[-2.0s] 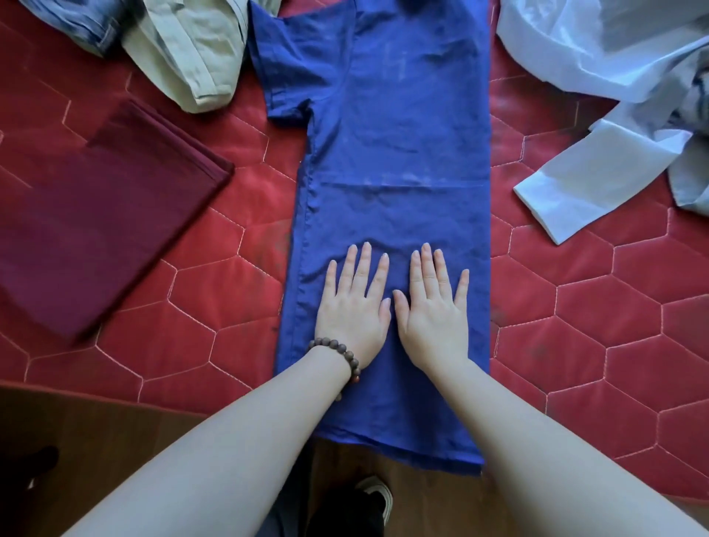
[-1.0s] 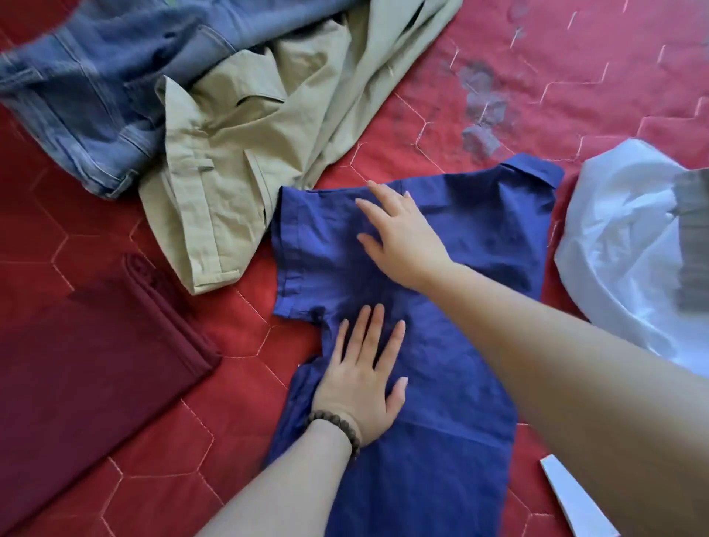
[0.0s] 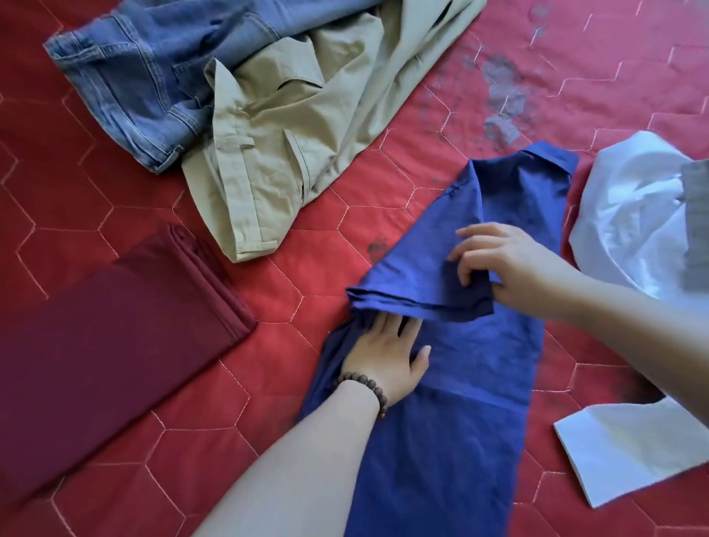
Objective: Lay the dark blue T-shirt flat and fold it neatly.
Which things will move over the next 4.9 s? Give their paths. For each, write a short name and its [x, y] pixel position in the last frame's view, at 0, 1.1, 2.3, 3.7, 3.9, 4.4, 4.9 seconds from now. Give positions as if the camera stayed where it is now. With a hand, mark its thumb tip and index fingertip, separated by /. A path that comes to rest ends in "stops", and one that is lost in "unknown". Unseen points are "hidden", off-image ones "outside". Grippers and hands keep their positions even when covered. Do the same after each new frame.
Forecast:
dark blue T-shirt: [454, 360] [444, 358] [455, 344] [419, 365] stops
left hand: [420, 350]/[408, 323] [382, 343]/[401, 292] [412, 337]/[417, 285] [352, 394]/[349, 334] [379, 464]/[384, 404] outside/[356, 524] outside/[274, 521]
right hand: [492, 287]/[470, 286] [477, 268]/[487, 268] [459, 189]/[457, 170] [466, 405]/[503, 371] [404, 449]/[426, 406] outside/[386, 534] outside

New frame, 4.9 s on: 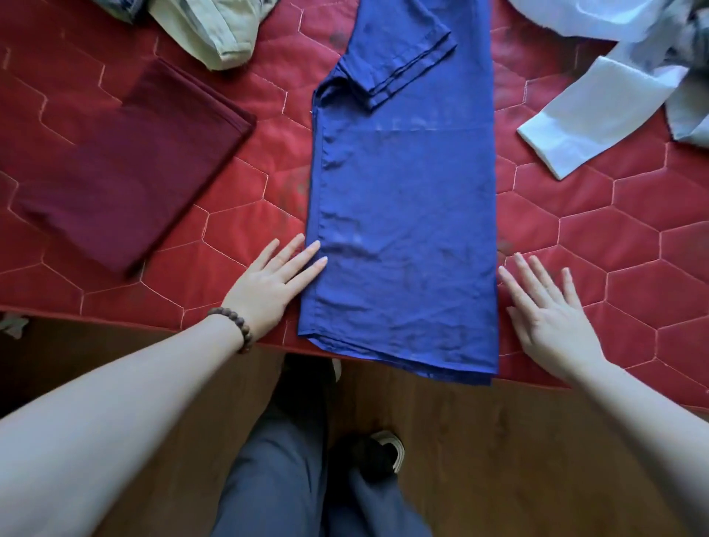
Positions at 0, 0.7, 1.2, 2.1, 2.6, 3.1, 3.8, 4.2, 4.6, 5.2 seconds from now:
dark blue T-shirt: [402, 161] [407, 129] [394, 182] [389, 156] [383, 101] [386, 86] [386, 76] [386, 76] [386, 76] [379, 76]
left hand: [279, 282]/[316, 255] [328, 155]/[332, 175] [310, 254]/[315, 265] [306, 95]/[309, 93] [299, 14]/[298, 2] outside [355, 68]/[334, 35] [345, 119]/[328, 82] [369, 167]/[363, 130] [444, 103]/[472, 77]
right hand: [512, 306]/[504, 266] [473, 171]/[469, 182] [471, 262]/[462, 268] [446, 88]/[452, 110] outside outside [437, 27]/[451, 0] [422, 122]/[434, 95] [383, 168]/[391, 134] [446, 133]/[486, 108]

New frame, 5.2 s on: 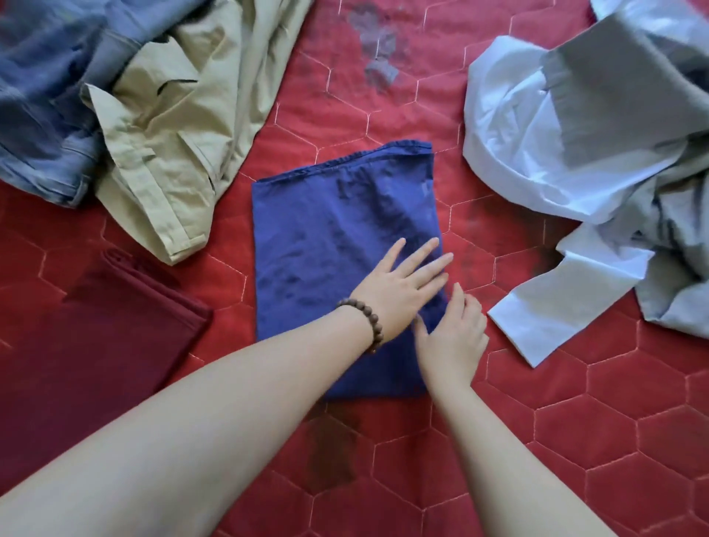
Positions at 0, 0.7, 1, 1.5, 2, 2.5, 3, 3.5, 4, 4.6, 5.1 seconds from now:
dark blue T-shirt: [343, 266] [374, 292] [411, 219] [385, 232] [349, 289] [356, 306] [359, 305] [357, 304] [366, 293] stops
left hand: [412, 296]/[440, 268] [393, 231]/[397, 211] [403, 143]/[402, 126] [298, 242]/[315, 234] [278, 278]/[279, 239] [337, 310]/[313, 263] [335, 312]/[314, 264] [313, 292]/[296, 252] [338, 248]/[326, 205] [345, 242]/[336, 199] [335, 243]/[328, 201]
right hand: [416, 317]/[456, 290] [457, 279]/[472, 283] [522, 210]/[531, 214] [412, 360]/[409, 339] [314, 367]/[319, 343] [421, 331]/[447, 321] [461, 350]/[491, 358] [404, 264]/[422, 217] [415, 252]/[423, 219] [352, 242]/[359, 209] [373, 247]/[379, 212]

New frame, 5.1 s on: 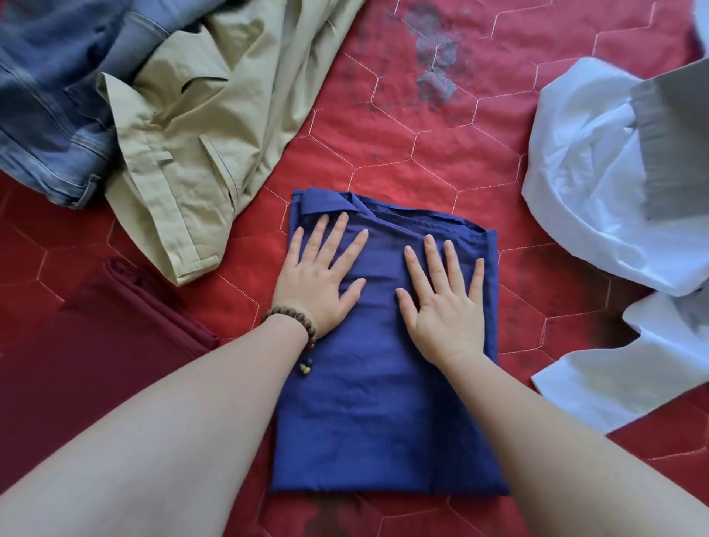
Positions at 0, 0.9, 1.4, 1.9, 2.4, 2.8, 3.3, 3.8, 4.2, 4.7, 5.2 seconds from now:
dark blue T-shirt: [388, 349] [388, 349] [388, 349] [388, 349] [392, 288] [399, 268] [395, 302] [394, 303] [394, 303] [395, 311] [223, 348]
left hand: [360, 280]/[357, 230] [331, 416]/[324, 361] [343, 442]/[341, 384] [278, 371]/[315, 344] [305, 292]/[307, 302] [307, 248]/[309, 249] [299, 288]/[289, 301] [358, 287]/[360, 248] [339, 286]/[338, 246] [322, 306]/[329, 272] [141, 386]/[98, 332]
right hand: [402, 288]/[413, 248] [399, 412]/[417, 362] [412, 426]/[434, 378] [506, 389]/[448, 347] [454, 321]/[459, 334] [475, 300]/[468, 290] [475, 325]/[476, 338] [370, 289]/[379, 249] [433, 303]/[453, 261] [446, 316]/[463, 269] [301, 312]/[283, 265]

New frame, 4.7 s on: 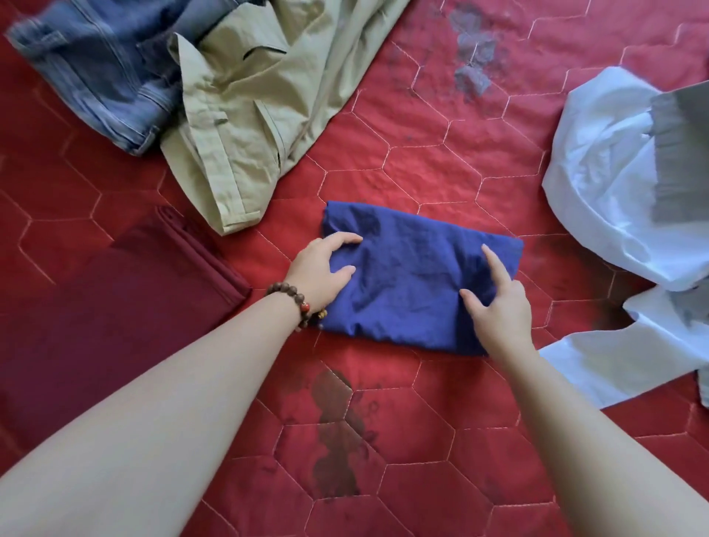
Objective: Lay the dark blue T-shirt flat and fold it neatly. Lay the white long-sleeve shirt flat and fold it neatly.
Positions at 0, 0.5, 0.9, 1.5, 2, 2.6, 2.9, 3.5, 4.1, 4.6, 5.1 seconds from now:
dark blue T-shirt: [415, 279] [275, 285] [127, 313] [138, 308] stops
white long-sleeve shirt: [620, 205] [620, 205] [620, 205] [620, 205] [620, 205] [620, 205] [620, 205] [620, 205] [620, 205] [620, 205] [611, 222]
left hand: [350, 268]/[359, 238] [190, 314]/[158, 261] [46, 369]/outside [12, 362]/outside [119, 352]/[57, 318] [99, 351]/[38, 313] outside unknown
right hand: [461, 289]/[482, 247] [336, 265]/[326, 220] [167, 271]/[142, 233] [99, 275]/[80, 235] [148, 288]/[137, 248] [159, 289]/[153, 248] [137, 301]/[152, 234] unknown

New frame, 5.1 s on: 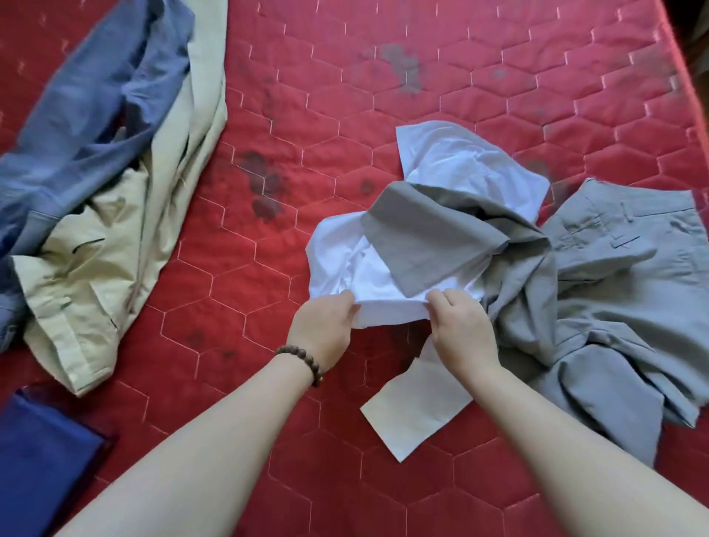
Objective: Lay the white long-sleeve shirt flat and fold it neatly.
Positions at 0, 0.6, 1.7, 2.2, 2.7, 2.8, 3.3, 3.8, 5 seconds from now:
white long-sleeve shirt: [382, 288] [398, 251] hidden hidden hidden hidden hidden hidden hidden

